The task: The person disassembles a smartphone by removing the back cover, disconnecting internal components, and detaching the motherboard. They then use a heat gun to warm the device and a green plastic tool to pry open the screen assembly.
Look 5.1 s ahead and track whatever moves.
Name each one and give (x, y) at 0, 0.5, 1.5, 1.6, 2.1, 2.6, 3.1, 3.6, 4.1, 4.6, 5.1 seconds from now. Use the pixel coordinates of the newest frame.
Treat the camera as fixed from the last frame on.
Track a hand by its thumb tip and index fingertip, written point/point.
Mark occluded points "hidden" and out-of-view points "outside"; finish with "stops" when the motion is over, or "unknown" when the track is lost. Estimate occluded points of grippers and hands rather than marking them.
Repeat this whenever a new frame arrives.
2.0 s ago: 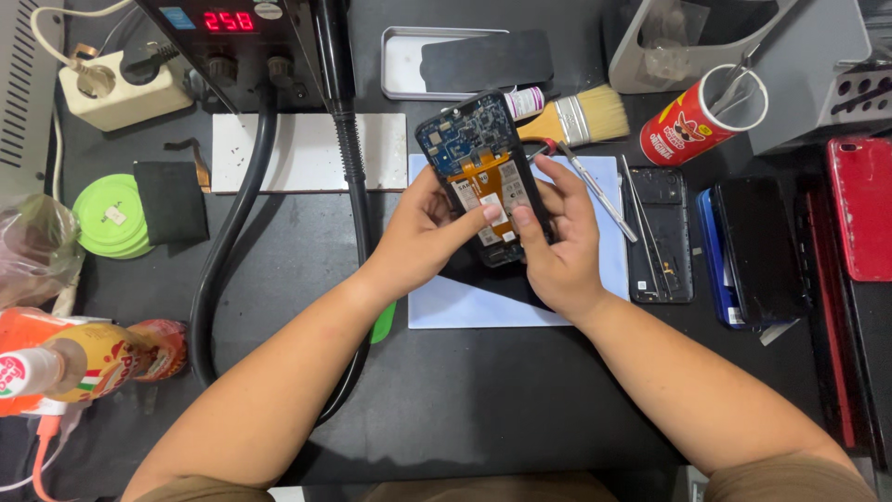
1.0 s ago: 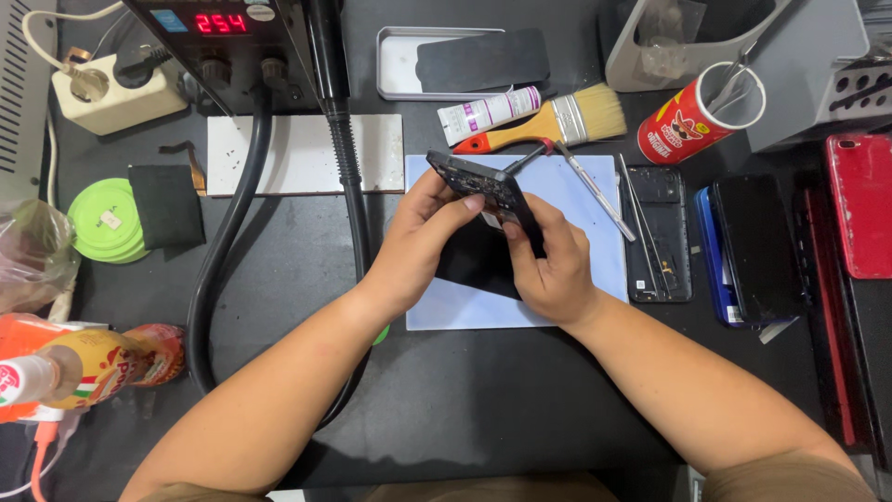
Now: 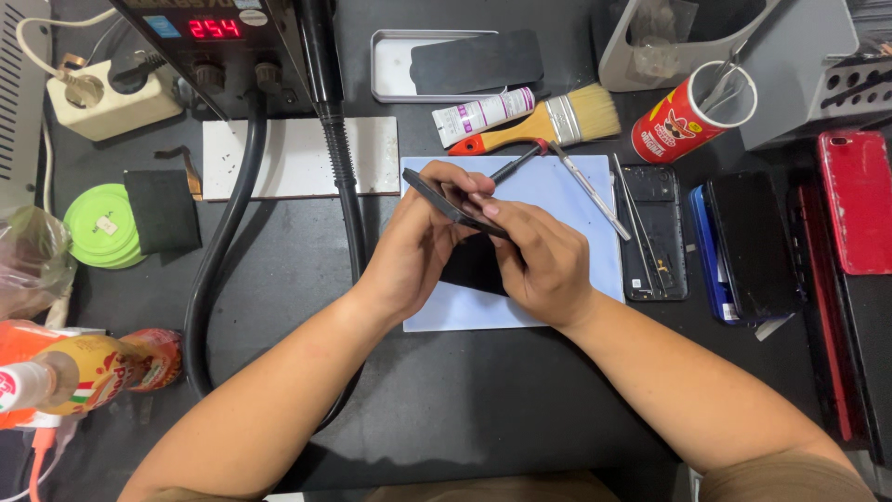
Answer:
opened black smartphone: (460, 206) (487, 199) (484, 200) (485, 200) (462, 206) (469, 204) (465, 204) (478, 195) (510, 159) (525, 156) (557, 155)
blue phone motherboard: (474, 185) (476, 186) (471, 184) (472, 184) (468, 196) (464, 207) (461, 218) (460, 216) (484, 252) (487, 263) (477, 246)
small blue circuit board: hidden hidden hidden hidden hidden hidden hidden hidden (480, 300) (498, 284) (516, 268)
left hand: (448, 204)/(467, 187) (449, 210)/(479, 171) (464, 199)/(484, 171) (464, 198)/(484, 170) (449, 189)/(475, 172) (448, 194)/(478, 167) (452, 194)/(471, 157) (449, 191)/(470, 163) (477, 214)/(455, 158) (506, 283)/(490, 239) (478, 239)/(485, 220)
right hand: (494, 230)/(490, 203) (506, 225)/(517, 196) (507, 223)/(514, 196) (507, 223)/(515, 198) (497, 228)/(493, 202) (499, 225)/(498, 198) (497, 227)/(494, 199) (502, 219)/(505, 189) (523, 197)/(535, 160) (532, 192)/(543, 158) (562, 189)/(573, 156)

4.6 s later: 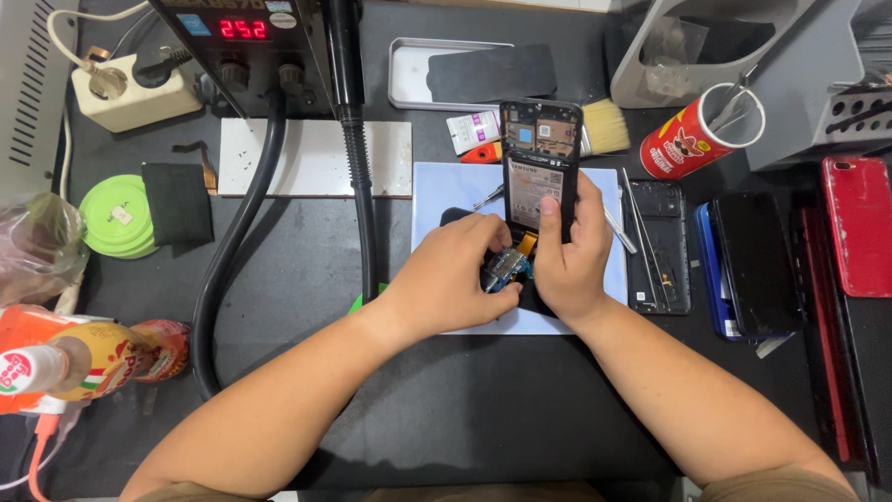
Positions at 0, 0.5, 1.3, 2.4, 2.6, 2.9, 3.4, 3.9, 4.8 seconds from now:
opened black smartphone: (539, 167) (570, 168) (531, 174) (508, 181) (460, 146) (446, 153) (445, 154) (448, 157) (453, 159)
blue phone motherboard: (502, 268) (491, 252) (484, 260) (484, 260) (484, 260) (484, 260) (484, 260) (487, 268) (646, 210)
small blue circuit board: (510, 290) (528, 275) (528, 275) (528, 275) (528, 275) (528, 275) (534, 269) (499, 255) hidden
left hand: (517, 290)/(503, 246) (491, 246)/(498, 228) (494, 219)/(497, 187) (479, 198)/(489, 178) (425, 168)/(441, 151) (411, 162)/(431, 144) (414, 161)/(428, 144) stops
right hand: (546, 202)/(557, 170) (575, 200)/(586, 169) (559, 216)/(549, 171) (554, 211)/(550, 162) (565, 205)/(563, 163) (539, 211)/(550, 188) (545, 281)/(553, 266) (506, 267)/(497, 237) (640, 224)/(657, 197)

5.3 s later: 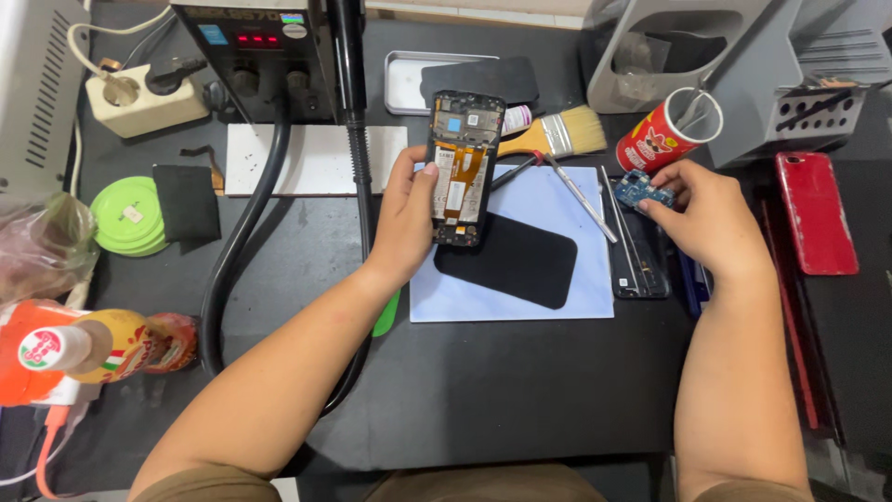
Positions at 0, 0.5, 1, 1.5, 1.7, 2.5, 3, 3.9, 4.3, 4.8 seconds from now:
opened black smartphone: (461, 167) (463, 163) (518, 204) (565, 195) (549, 197) (546, 211) (521, 204) (451, 168) (451, 178) (476, 168)
flat black phone-shaped pad: (506, 261) (506, 261) (506, 261) (506, 261) (506, 261) (506, 261) (506, 261) (524, 249) (537, 107) (500, 95)
left hand: (432, 166)/(445, 157) (436, 164)/(447, 157) (490, 205)/(498, 197) (484, 213)/(477, 184) (465, 199)/(446, 158) (515, 284)/(488, 170) (495, 210)/(503, 194) (429, 163)/(442, 149) (431, 170)/(447, 151) (455, 177)/(453, 161)
right hand: (644, 208)/(659, 188) (638, 174)/(658, 161) (507, 243)/(505, 206) (552, 230)/(534, 194) (559, 232)/(560, 199) (573, 246)/(562, 200) (523, 224)/(518, 181) (542, 246)/(546, 214) (575, 73)/(567, 63) (546, 111)/(515, 125)

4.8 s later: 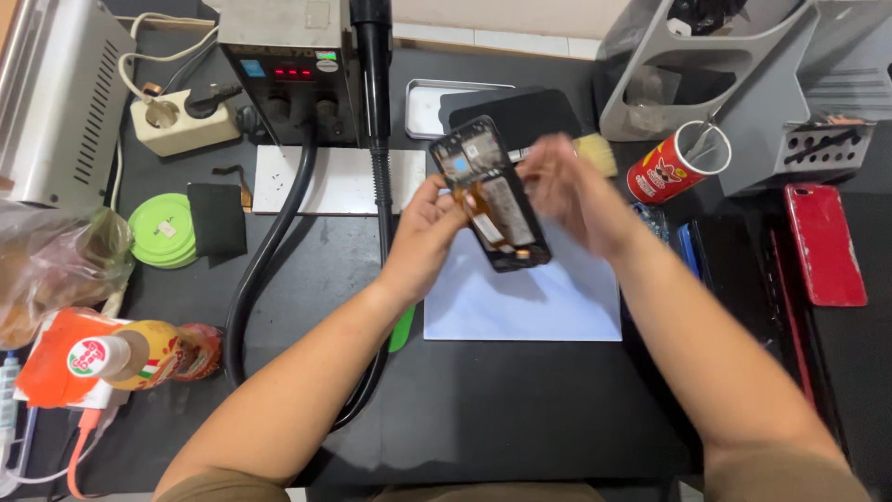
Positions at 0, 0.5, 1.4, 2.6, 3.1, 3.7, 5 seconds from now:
opened black smartphone: (491, 195) (545, 231) (498, 279) stops
black hot air gun with hose: (375, 86) (375, 86) (375, 86) (375, 86) (375, 86) (368, 71) (343, 216)
left hand: (470, 203)/(468, 188) (469, 207)/(463, 170) (494, 232)/(486, 196) (474, 233)/(468, 213) (393, 176)/(358, 152) (395, 128)/(388, 132) (374, 291)/(316, 223)
right hand: (559, 145)/(529, 156) (541, 270)/(536, 233) (502, 316)/(499, 256) (503, 327)/(502, 270) (502, 324)/(503, 270) (503, 290)/(515, 231) (394, 220)/(340, 197)

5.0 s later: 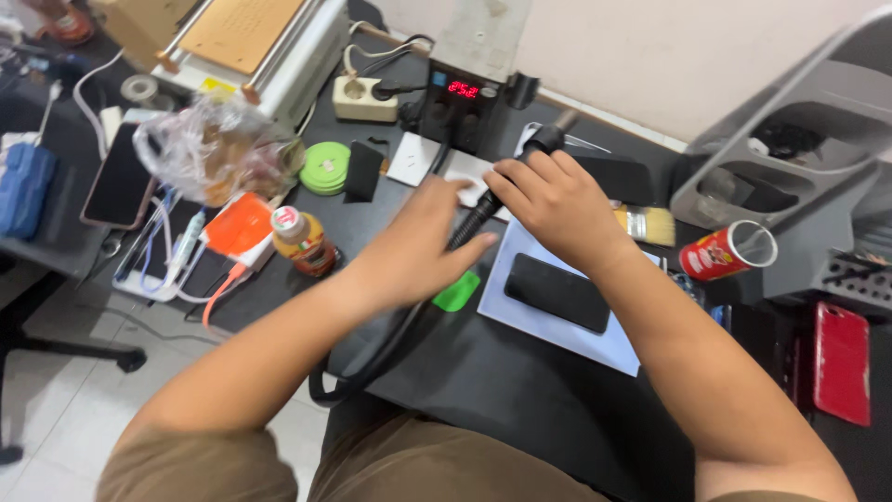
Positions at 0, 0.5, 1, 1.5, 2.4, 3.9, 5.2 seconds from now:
black hot air gun with hose: (513, 173) (563, 183) (540, 202) (540, 224) (562, 220) (606, 245) (622, 262)
left hand: (495, 236)/(475, 181) (566, 248)/(509, 174) (499, 206)/(490, 208) (529, 209)/(509, 236) (547, 205)/(525, 238) (602, 235)/(577, 261) (624, 256)/(602, 284)
right hand: (518, 200)/(491, 171) (528, 204)/(521, 169) (629, 278)/(660, 257) (619, 292)/(641, 271) (619, 289)/(628, 274) (689, 300)/(653, 282) (725, 332)/(698, 305)

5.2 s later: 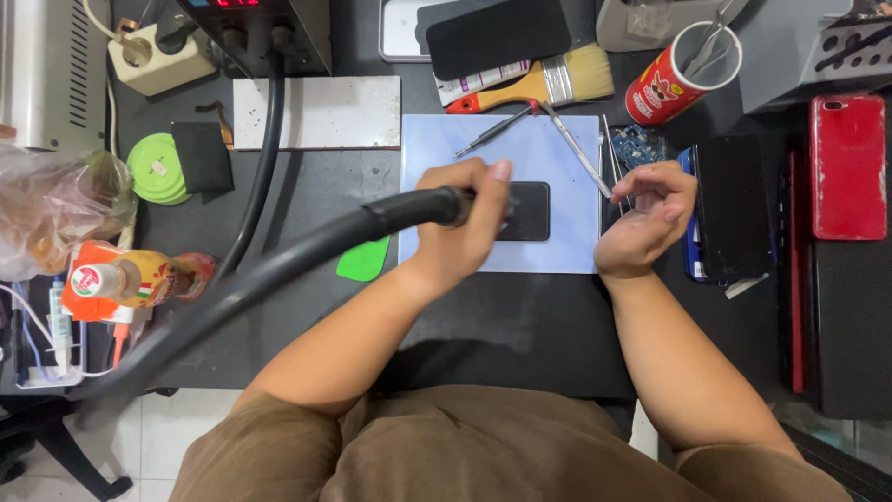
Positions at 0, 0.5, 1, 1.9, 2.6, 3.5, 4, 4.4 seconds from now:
black hot air gun with hose: (471, 206) (497, 221) (438, 219) (269, 113) (276, 123) (290, 133) (291, 134) (274, 127)
green plastic pry tool: (362, 258) (362, 258) (362, 258) (350, 255) (463, 269) (514, 240) (519, 227) (413, 211)
left hand: (508, 168)/(494, 214) (537, 189)/(516, 228) (469, 178)/(459, 226) (200, 94)/(245, 131) (207, 111)/(254, 151) (220, 125)/(267, 164) (219, 127)/(265, 171) (190, 118)/(243, 162)
right hand: (680, 207)/(647, 175) (681, 210)/(651, 180) (683, 211)/(649, 181) (366, 268)/(358, 226) (532, 285)/(553, 278) (581, 240)/(605, 235) (582, 220)/(597, 218) (466, 203)/(461, 189)

